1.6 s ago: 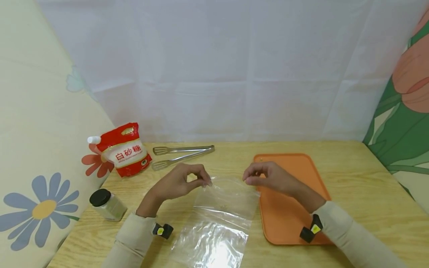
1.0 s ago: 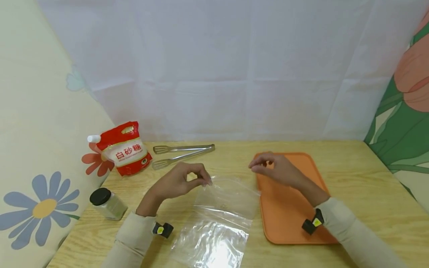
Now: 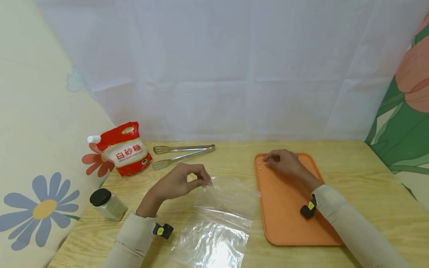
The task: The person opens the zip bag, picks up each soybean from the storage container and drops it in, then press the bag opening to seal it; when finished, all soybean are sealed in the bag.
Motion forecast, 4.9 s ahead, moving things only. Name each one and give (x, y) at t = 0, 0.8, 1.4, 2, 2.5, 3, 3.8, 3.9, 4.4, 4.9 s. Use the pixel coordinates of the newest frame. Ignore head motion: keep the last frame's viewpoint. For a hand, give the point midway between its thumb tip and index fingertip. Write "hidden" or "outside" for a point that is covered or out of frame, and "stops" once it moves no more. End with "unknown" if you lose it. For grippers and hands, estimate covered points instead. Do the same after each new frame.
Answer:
soybean: hidden hidden (263, 163) (256, 169) (249, 178) (241, 186) hidden hidden hidden hidden
right hand: (250, 161) (249, 162) (248, 162) (243, 168) (236, 176) (229, 184) (248, 155) (249, 155) (248, 156) (247, 157)

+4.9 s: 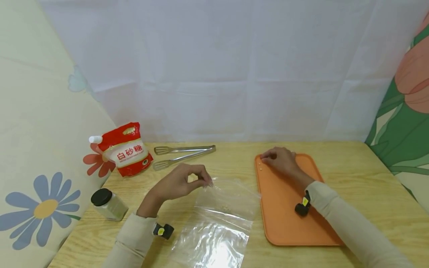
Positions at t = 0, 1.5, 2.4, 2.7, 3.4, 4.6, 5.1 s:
soybean: (261, 159) (254, 165) (241, 185) hidden hidden hidden hidden
right hand: (247, 158) (241, 164) (230, 184) (238, 168) (248, 159) (245, 162) (242, 165)

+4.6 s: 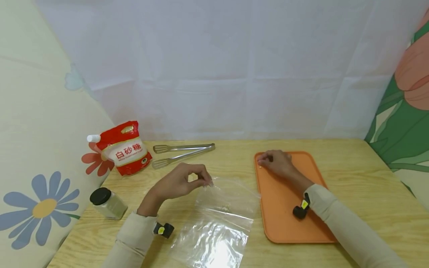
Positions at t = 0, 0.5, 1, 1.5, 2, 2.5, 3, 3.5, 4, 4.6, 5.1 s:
soybean: (259, 162) (256, 164) (251, 175) (243, 184) hidden hidden hidden hidden hidden hidden hidden
soybean: hidden hidden hidden hidden hidden (260, 167) (260, 167) (259, 168) (260, 168) (251, 166) (239, 178)
right hand: (244, 160) (241, 163) (238, 174) (231, 183) (239, 170) (248, 159) (245, 165) (245, 166) (245, 166) (237, 164) (227, 176)

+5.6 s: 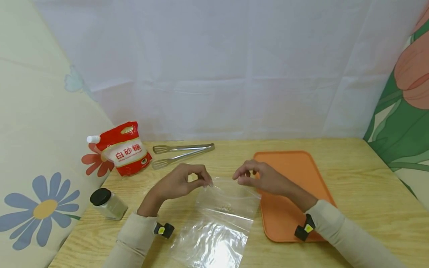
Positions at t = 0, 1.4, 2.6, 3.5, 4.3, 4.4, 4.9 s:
left hand: (195, 183) (196, 177) (196, 176) (195, 177) (190, 177) stops
right hand: (223, 178) (241, 193) (211, 185) (199, 180) (220, 181) (224, 182) (239, 184)

